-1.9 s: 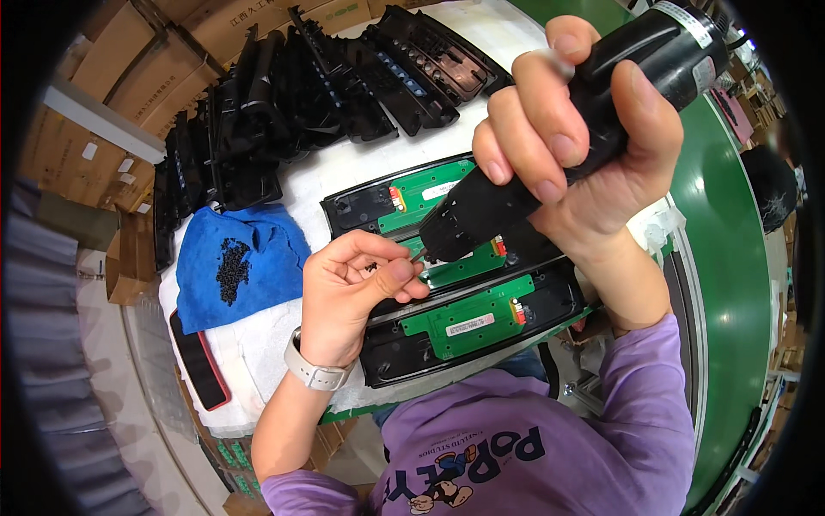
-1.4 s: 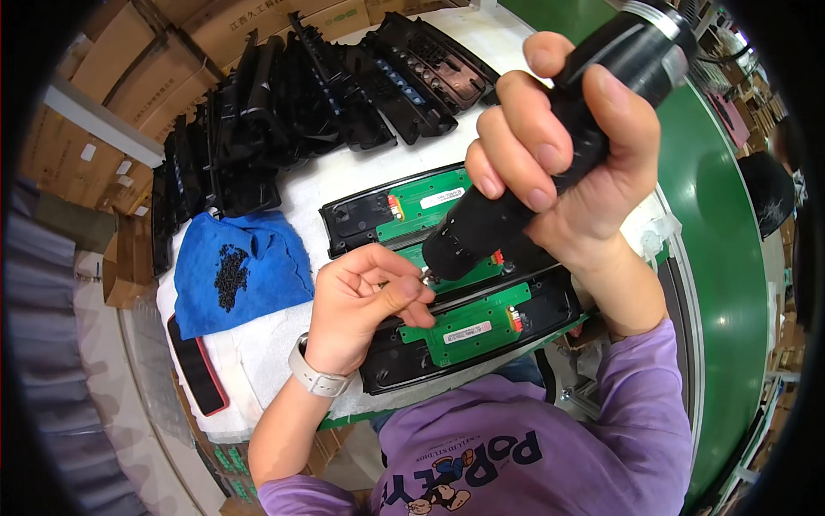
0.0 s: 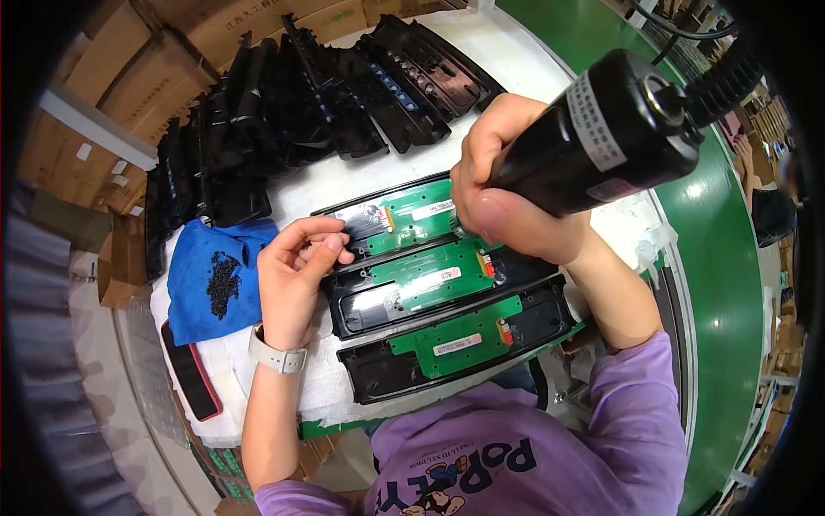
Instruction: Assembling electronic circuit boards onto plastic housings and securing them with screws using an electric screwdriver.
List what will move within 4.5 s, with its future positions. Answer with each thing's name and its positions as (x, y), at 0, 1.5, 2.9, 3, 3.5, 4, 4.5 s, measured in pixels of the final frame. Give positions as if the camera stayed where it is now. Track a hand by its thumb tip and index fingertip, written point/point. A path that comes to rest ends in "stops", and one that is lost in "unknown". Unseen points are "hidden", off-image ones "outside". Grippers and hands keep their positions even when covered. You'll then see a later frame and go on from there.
black electric screwdriver: (586, 144) (565, 190) (603, 114) (628, 147) (577, 196) (578, 196) (594, 141)
left hand: (340, 239)/(341, 223) (421, 309)/(427, 292) (309, 235)/(314, 225) (326, 240)/(330, 227) (408, 295)/(408, 282) (413, 302)/(416, 289) (373, 255)/(389, 243)
right hand: (465, 203)/(486, 161) (642, 108)/(581, 94) (532, 145)/(529, 122) (653, 132)/(597, 101) (656, 149)/(592, 116) (647, 140)/(579, 115) (544, 144)/(511, 122)

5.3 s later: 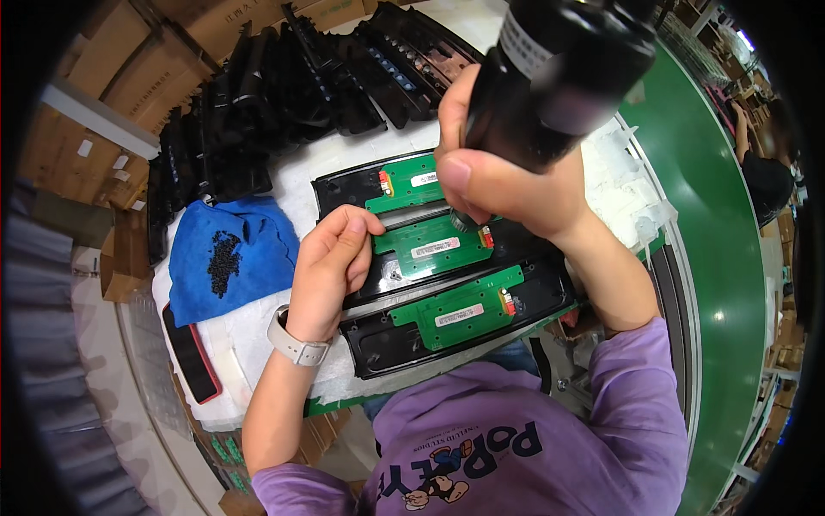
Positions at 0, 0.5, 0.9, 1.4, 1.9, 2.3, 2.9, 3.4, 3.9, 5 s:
black electric screwdriver: (539, 97) (587, 145) (569, 148) (568, 147) (450, 69) (403, 77) (537, 103) (528, 125) (494, 87) (567, 87)
left hand: (361, 215)/(378, 232) (392, 249)/(401, 235) (405, 260)/(406, 243) (398, 260)/(402, 243) (318, 214)/(323, 195) (336, 208)/(349, 203) (349, 217)/(352, 206) (379, 244)/(381, 241) (410, 264)/(382, 214) (431, 309)/(415, 240)
right hand: (435, 162)/(453, 131) (672, 105)/(605, 59) (648, 108)/(573, 72) (643, 100)/(571, 69) (378, 114)/(381, 104) (337, 142)/(362, 138) (617, 44)/(518, 17) (626, 58)/(514, 25) (434, 98)/(413, 92) (569, 90)/(499, 48)

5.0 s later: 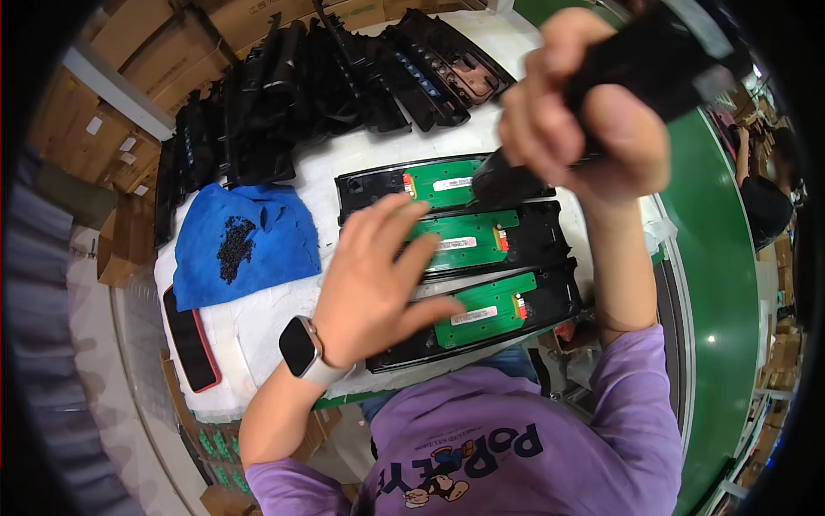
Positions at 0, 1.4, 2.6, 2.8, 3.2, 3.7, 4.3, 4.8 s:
black electric screwdriver: (606, 103) (623, 162) (603, 158) (600, 155) (596, 156) (593, 158) (556, 125) (476, 129)
left hand: (447, 306)/(437, 237) (218, 233)/(214, 231) (421, 259)/(427, 254) (424, 269)/(425, 258) (421, 273)/(422, 261) (421, 272)/(419, 263) (345, 222)/(362, 205) (342, 207)/(362, 212)
right hand: (608, 106)/(553, 65) (679, 184)/(618, 97) (735, 161)/(660, 84) (710, 158)/(639, 97) (690, 121)/(587, 70) (679, 110)/(582, 65) (476, 160)/(460, 128) (384, 232)/(396, 189)

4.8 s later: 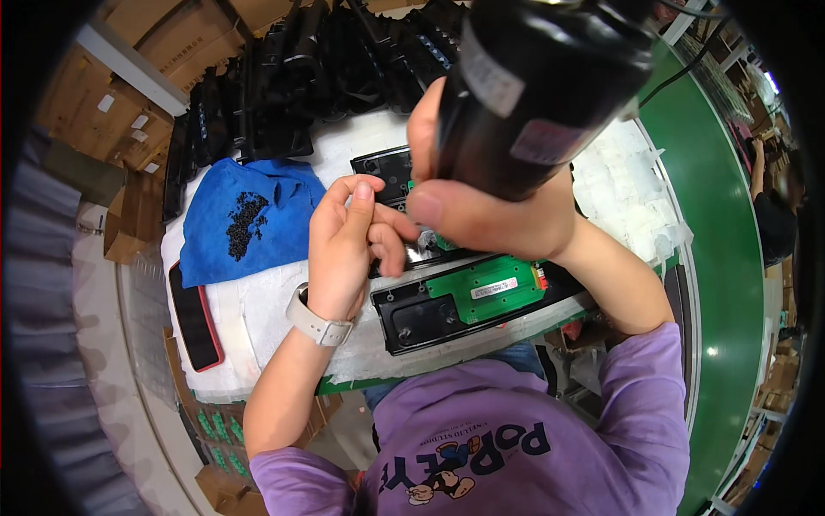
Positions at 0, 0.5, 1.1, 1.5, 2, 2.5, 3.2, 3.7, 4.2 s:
black electric screwdriver: (516, 110) (584, 116) (616, 143) (616, 140) (602, 129) (581, 102) (616, 113) (650, 153) (634, 154)
left hand: (362, 186)/(382, 193) (393, 194)/(389, 187) (438, 234)/(425, 233) (443, 245)/(432, 245) (420, 216)/(422, 221) (368, 196)/(385, 186) (359, 186)/(380, 175) (420, 212)/(424, 212) (434, 232)/(429, 233)
right hand: (415, 208)/(429, 165) (489, 185)/(476, 136) (718, 117)/(643, 50) (697, 99)/(636, 60) (641, 61)/(590, 47) (521, 129)/(508, 111) (543, 141)/(517, 109) (725, 129)/(660, 67) (711, 130)/(646, 79)

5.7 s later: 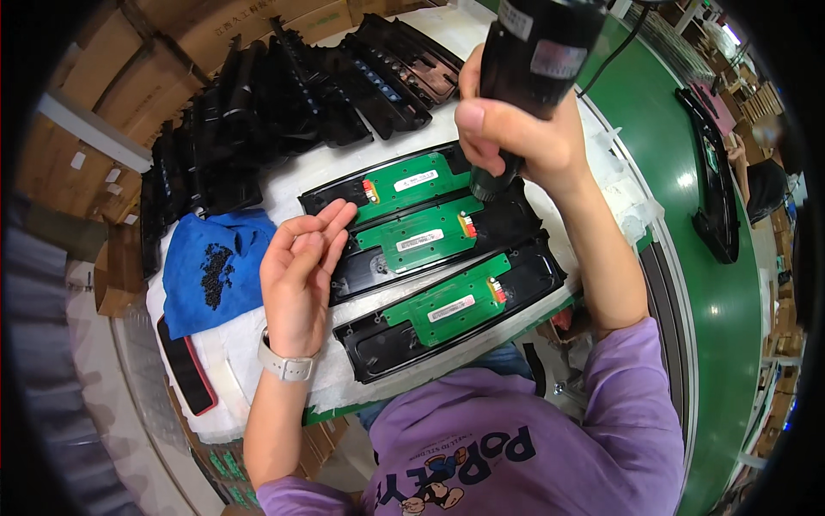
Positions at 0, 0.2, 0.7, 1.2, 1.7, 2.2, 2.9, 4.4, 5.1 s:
black electric screwdriver: (522, 80) (581, 116) (505, 201) (527, 185) (543, 173) (554, 109) (525, 116) (536, 160) (481, 161)
left hand: (318, 231)/(324, 220) (317, 227)/(351, 219) (379, 262)/(411, 248) (407, 282)/(413, 278) (411, 295)/(406, 288) (413, 289)/(394, 246) (399, 277)/(400, 255) (329, 242)/(341, 252) (385, 283)/(385, 283)
right hand: (460, 112)/(478, 126) (530, 150)/(504, 107) (581, 209)/(487, 153) unknown

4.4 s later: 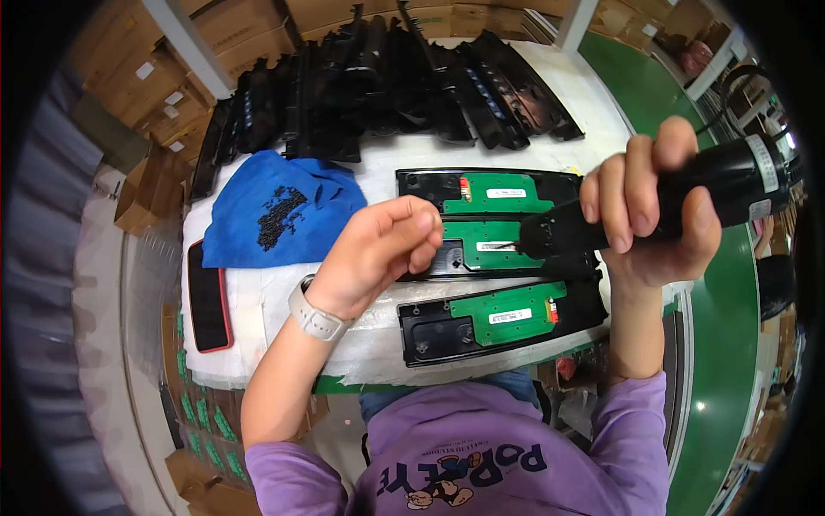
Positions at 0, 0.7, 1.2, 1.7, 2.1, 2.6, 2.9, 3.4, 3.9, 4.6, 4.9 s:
black electric screwdriver: (655, 203) (635, 190) (620, 179) (528, 116) (468, 104) (535, 145) (616, 198) (613, 209) (615, 209) (620, 214) (659, 225)
left hand: (429, 219)/(435, 232) (465, 273)/(464, 274) (448, 244)/(447, 254) (411, 200)/(417, 203) (413, 214)/(420, 207) (405, 201)/(415, 192) (448, 243)/(458, 231) (454, 268)/(462, 241) (426, 221)/(443, 215) (435, 217)/(452, 244) (451, 236)/(452, 230)
right hand: (711, 205)/(670, 146) (674, 144)/(615, 106) (694, 146)/(653, 102) (476, 112)/(471, 97) (408, 133)/(421, 141) (484, 102)/(477, 106) (700, 139)/(653, 93) (700, 167)/(646, 120) (577, 250)/(546, 184) (547, 267)/(557, 233) (739, 230)/(688, 166)

